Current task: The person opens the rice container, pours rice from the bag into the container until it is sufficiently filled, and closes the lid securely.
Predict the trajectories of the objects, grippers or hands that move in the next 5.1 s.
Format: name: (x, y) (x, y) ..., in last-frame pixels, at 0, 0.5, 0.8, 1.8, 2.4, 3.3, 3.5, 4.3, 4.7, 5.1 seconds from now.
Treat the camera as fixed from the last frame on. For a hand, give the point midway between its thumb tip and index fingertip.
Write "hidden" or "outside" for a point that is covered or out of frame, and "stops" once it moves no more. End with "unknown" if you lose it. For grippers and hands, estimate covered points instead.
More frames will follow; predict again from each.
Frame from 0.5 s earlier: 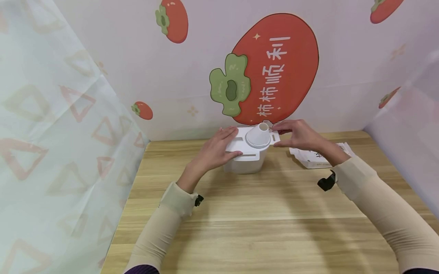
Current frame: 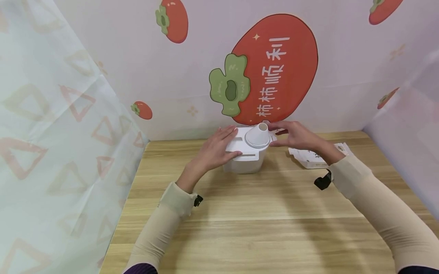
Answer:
right hand: (268, 136) (261, 134) (261, 137) (258, 143) (258, 145) (255, 144) (255, 144) (250, 152) (254, 149) (253, 147)

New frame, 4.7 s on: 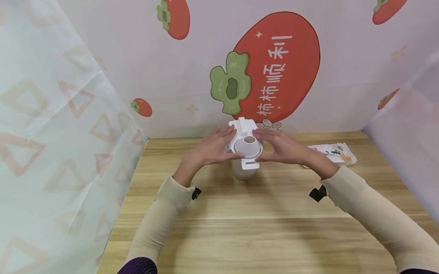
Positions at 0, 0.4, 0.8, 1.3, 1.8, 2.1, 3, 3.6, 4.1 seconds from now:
right hand: (254, 148) (254, 146) (252, 147) (256, 144) (263, 143) (261, 144) (259, 142) (260, 142) (263, 140)

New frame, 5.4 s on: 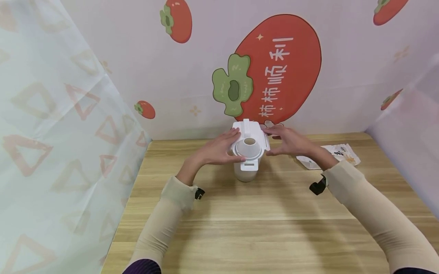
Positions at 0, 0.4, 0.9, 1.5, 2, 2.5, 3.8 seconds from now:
left hand: (243, 146) (240, 136) (238, 124) (241, 124) (244, 126) stops
right hand: (263, 141) (267, 145) (264, 153) (259, 158) (255, 159) stops

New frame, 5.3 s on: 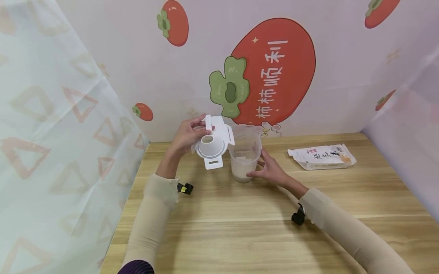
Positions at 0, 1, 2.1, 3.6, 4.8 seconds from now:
white container lid with spout: (212, 140) (185, 151) (172, 160) (169, 162) (167, 161)
left hand: (208, 123) (181, 136) (169, 147) (166, 148) (177, 138)

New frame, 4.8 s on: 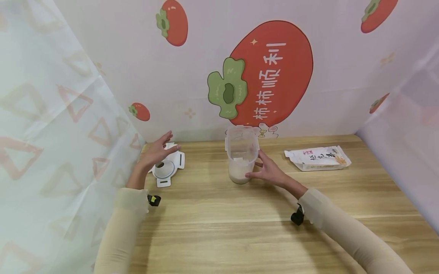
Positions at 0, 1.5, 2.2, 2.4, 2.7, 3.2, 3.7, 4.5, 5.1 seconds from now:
left hand: (174, 139) (217, 142) (230, 143) (231, 144) (234, 145) stops
right hand: (248, 160) (273, 160) (289, 159) (293, 160) (301, 160) (310, 161) (313, 161) (316, 161) (317, 162)

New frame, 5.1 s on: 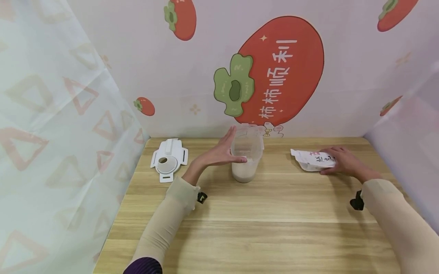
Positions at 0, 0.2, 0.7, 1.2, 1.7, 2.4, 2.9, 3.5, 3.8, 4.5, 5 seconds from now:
white printed rice bag: (320, 160) (320, 159) (321, 157) (321, 154) (315, 148) (305, 142) (296, 138) (285, 134) (279, 132) (270, 128) (265, 128)
right hand: (322, 164) (323, 163) (324, 161) (323, 157) (319, 153) (308, 146) (301, 141) (293, 137) (287, 133) (279, 127) (277, 127)

